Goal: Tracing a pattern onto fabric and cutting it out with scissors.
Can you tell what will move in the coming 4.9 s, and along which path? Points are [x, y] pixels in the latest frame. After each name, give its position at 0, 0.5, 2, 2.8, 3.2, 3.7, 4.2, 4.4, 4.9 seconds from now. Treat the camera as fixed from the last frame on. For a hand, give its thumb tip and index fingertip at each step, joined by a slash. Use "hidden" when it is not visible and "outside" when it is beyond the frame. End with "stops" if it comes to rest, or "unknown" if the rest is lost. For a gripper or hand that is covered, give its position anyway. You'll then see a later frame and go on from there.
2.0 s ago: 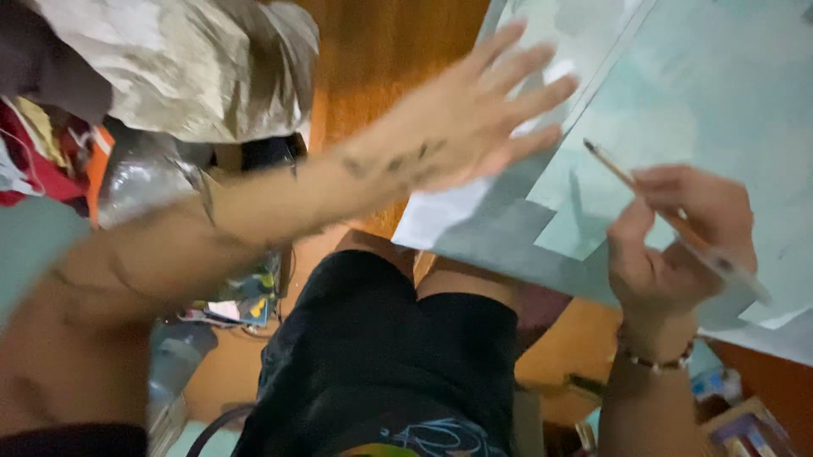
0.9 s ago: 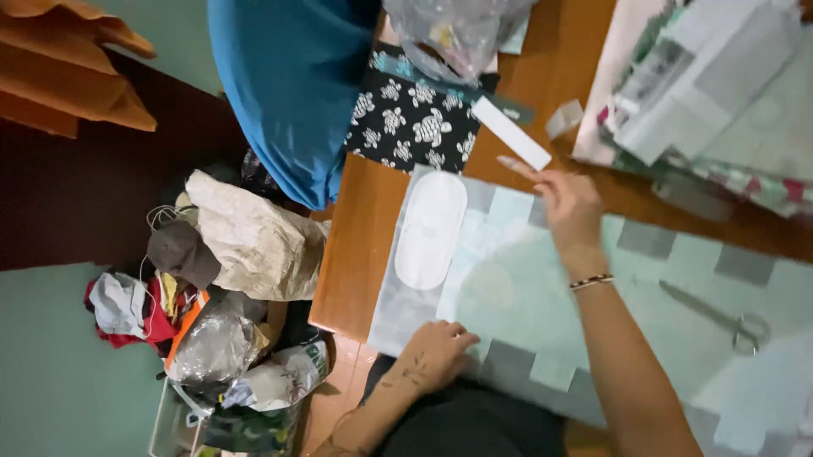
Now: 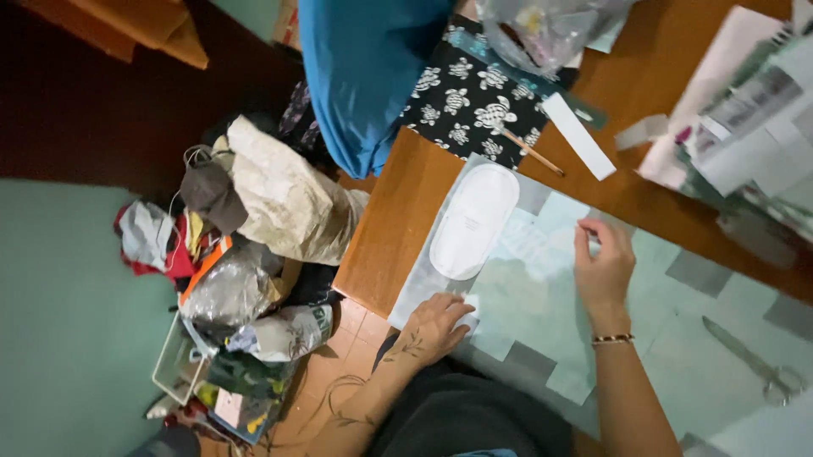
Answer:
metal scissors: [756, 363] [756, 363] [782, 406] [755, 283] [718, 312] [655, 447] outside outside outside
gray fabric with pinned pattern pieces: [648, 324] [648, 324] [648, 324] [604, 315] [592, 330] [571, 365] [692, 332] [658, 320] [634, 340]
left hand: [465, 328]/[471, 309] [459, 343]/[486, 310] [484, 311]/[479, 294] [402, 318]/[382, 307] [380, 308]/[377, 305] [378, 357]/[386, 369] outside outside [640, 305]/[637, 277]
right hand: [583, 229]/[582, 226] [666, 406]/[666, 395] [784, 439]/outside [792, 322]/outside [758, 343]/[753, 337] outside outside outside outside

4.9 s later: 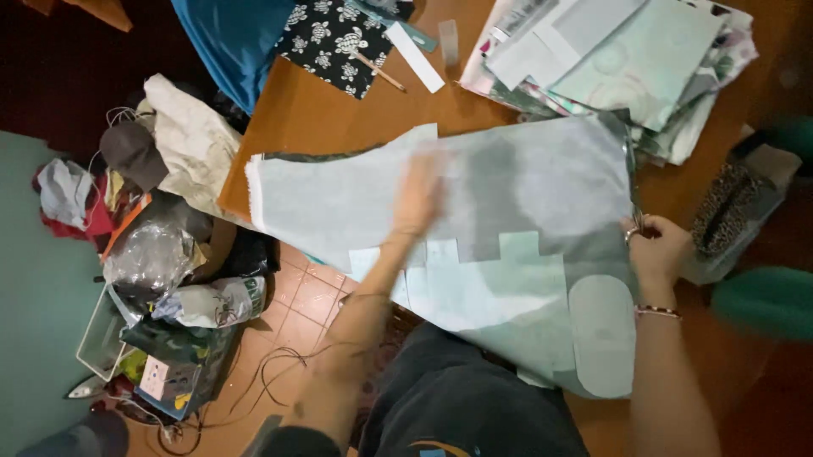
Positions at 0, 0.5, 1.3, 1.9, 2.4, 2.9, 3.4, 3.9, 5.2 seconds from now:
metal scissors: [636, 213] [574, 141] [676, 115] [636, 245] [705, 390] [702, 447] [641, 384] [555, 299] [508, 255]
gray fabric with pinned pattern pieces: [470, 241] [461, 242] [478, 199] [485, 210] stops
printed paper pattern with tabs: [559, 32] [559, 32] [559, 32] [559, 32] [559, 32] [559, 32] [559, 32] [559, 32] [577, 26]
left hand: [441, 183]/[433, 156] [295, 202]/[263, 195] [325, 74]/[308, 54] [407, 242]/[398, 224] [550, 352]/[524, 325] [543, 347]/[513, 318] [539, 351]/[512, 322] [477, 271]/[445, 254] [432, 239]/[418, 208]
right hand: [621, 219]/[633, 232] [589, 170]/[602, 176] [701, 165]/[712, 155] [625, 255]/[647, 260] [661, 348]/[672, 342] [645, 404]/[665, 399] [613, 354]/[628, 346] [565, 299]/[568, 293] [592, 40]/[614, 39]

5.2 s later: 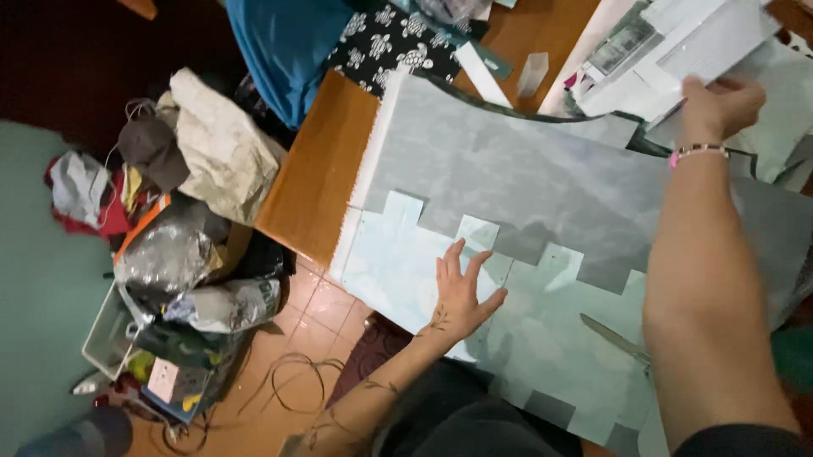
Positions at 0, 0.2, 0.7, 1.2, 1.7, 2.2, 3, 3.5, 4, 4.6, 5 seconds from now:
printed paper pattern with tabs: [680, 57] [693, 69] [462, 219] [490, 248] [494, 173] [515, 165] [523, 169] [464, 210] [465, 175] [449, 158] [455, 158]
left hand: [505, 288]/[491, 252] [489, 247]/[487, 231] [456, 231]/[468, 211] [475, 240]/[477, 212] [424, 165]/[411, 161] [444, 146]/[429, 138] [433, 152]/[438, 150] [470, 199]/[475, 206] [413, 180]/[415, 180] [451, 216]/[437, 175] [452, 222]/[447, 188]
right hand: [695, 74]/[724, 76] [740, 76]/[754, 73] [494, 225]/[500, 222] [491, 222]/[508, 220] [551, 220]/[565, 207] [571, 207]/[581, 197] [598, 218]/[597, 211] [497, 209]/[511, 200] [503, 154]/[503, 149] [481, 127]/[476, 121] [489, 130]/[485, 125]

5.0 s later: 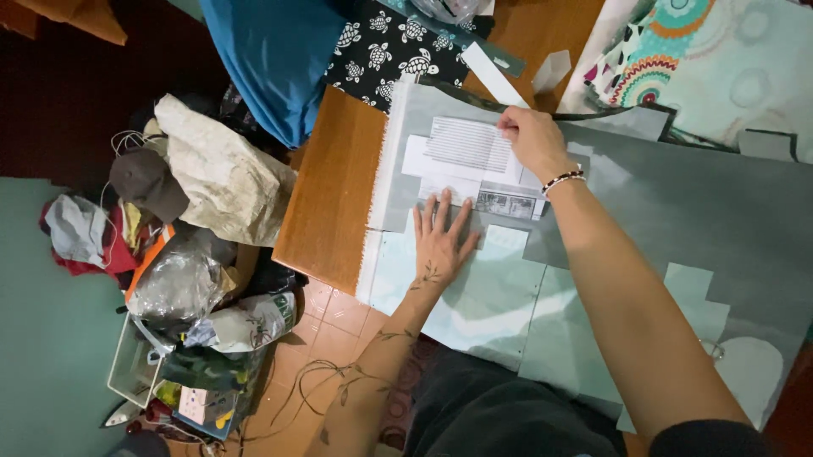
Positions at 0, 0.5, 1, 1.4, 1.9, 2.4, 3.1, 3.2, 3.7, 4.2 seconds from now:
metal scissors: [715, 352] [715, 352] [715, 352] [715, 352] [731, 382] outside outside outside outside outside
gray fabric with pinned pattern pieces: [556, 254] [556, 254] [556, 254] [556, 254] [556, 254] [556, 254] [556, 254] [556, 254] [556, 254] [542, 320]
printed paper pattern with tabs: [473, 165] [691, 85] [762, 65] [762, 65] hidden hidden hidden hidden hidden hidden
left hand: [478, 233]/[470, 200] [474, 249]/[470, 223] [509, 301]/[498, 244] [490, 287]/[484, 233] [596, 336]/[551, 306] [581, 332]/[542, 303] [609, 425]/[591, 412] [608, 429]/[588, 415] [606, 409]/[593, 405] [657, 431]/[629, 420]
right hand: [505, 132]/[500, 127] [739, 84]/[750, 78] [781, 110]/[791, 102] [730, 359]/[725, 347] [684, 347]/[681, 337] [732, 387]/[758, 381] outside outside outside outside

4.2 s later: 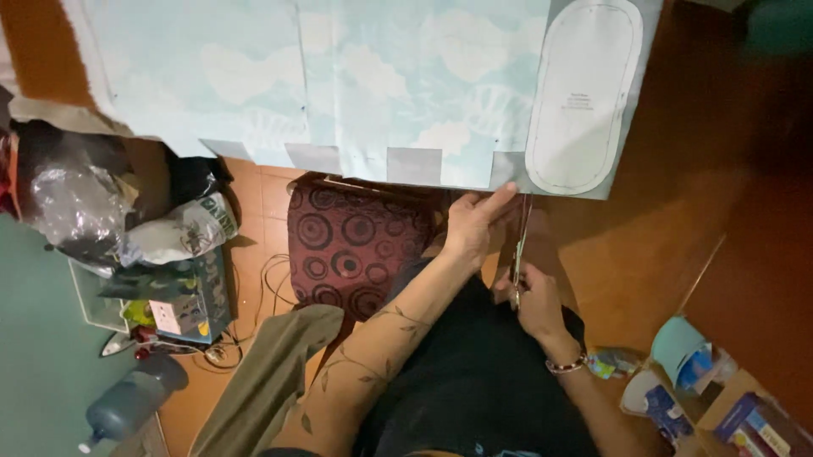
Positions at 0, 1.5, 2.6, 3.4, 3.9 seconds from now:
metal scissors: [520, 251] [519, 229] [522, 214] [525, 201] [528, 190]
gray fabric with pinned pattern pieces: [368, 83] [383, 93] stops
left hand: [515, 181]/[501, 188] [498, 111]/[492, 107] [533, 89]/[539, 43] [531, 84]/[541, 38] [531, 82]/[544, 37]
right hand: [493, 277]/[504, 282] [490, 248]/[507, 266] [495, 236]/[511, 254] [492, 220]/[509, 246] [498, 206]/[511, 236]

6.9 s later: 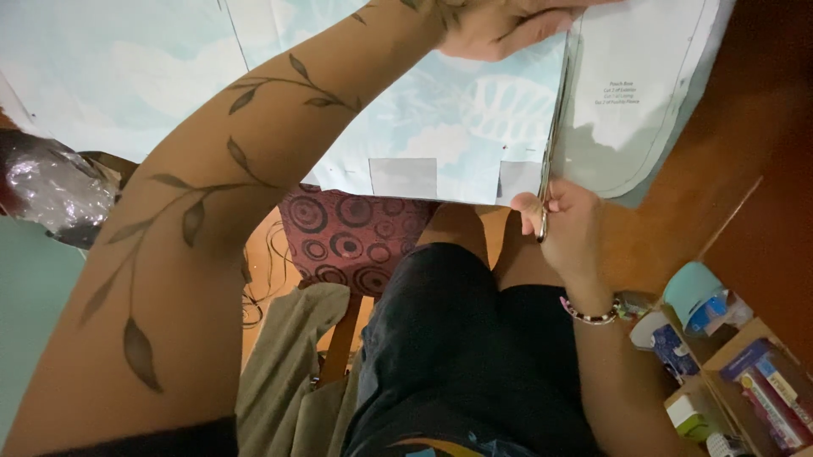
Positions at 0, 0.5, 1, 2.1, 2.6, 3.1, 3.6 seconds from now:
metal scissors: [553, 140] [553, 148] [558, 135] [559, 130] [567, 150] [567, 92] [571, 86]
right hand: [515, 192]/[528, 224] [513, 194]/[523, 228] [516, 182]/[538, 212] [526, 171]/[538, 213] [536, 193]/[546, 234] [529, 137]/[535, 177] [529, 129]/[549, 177]

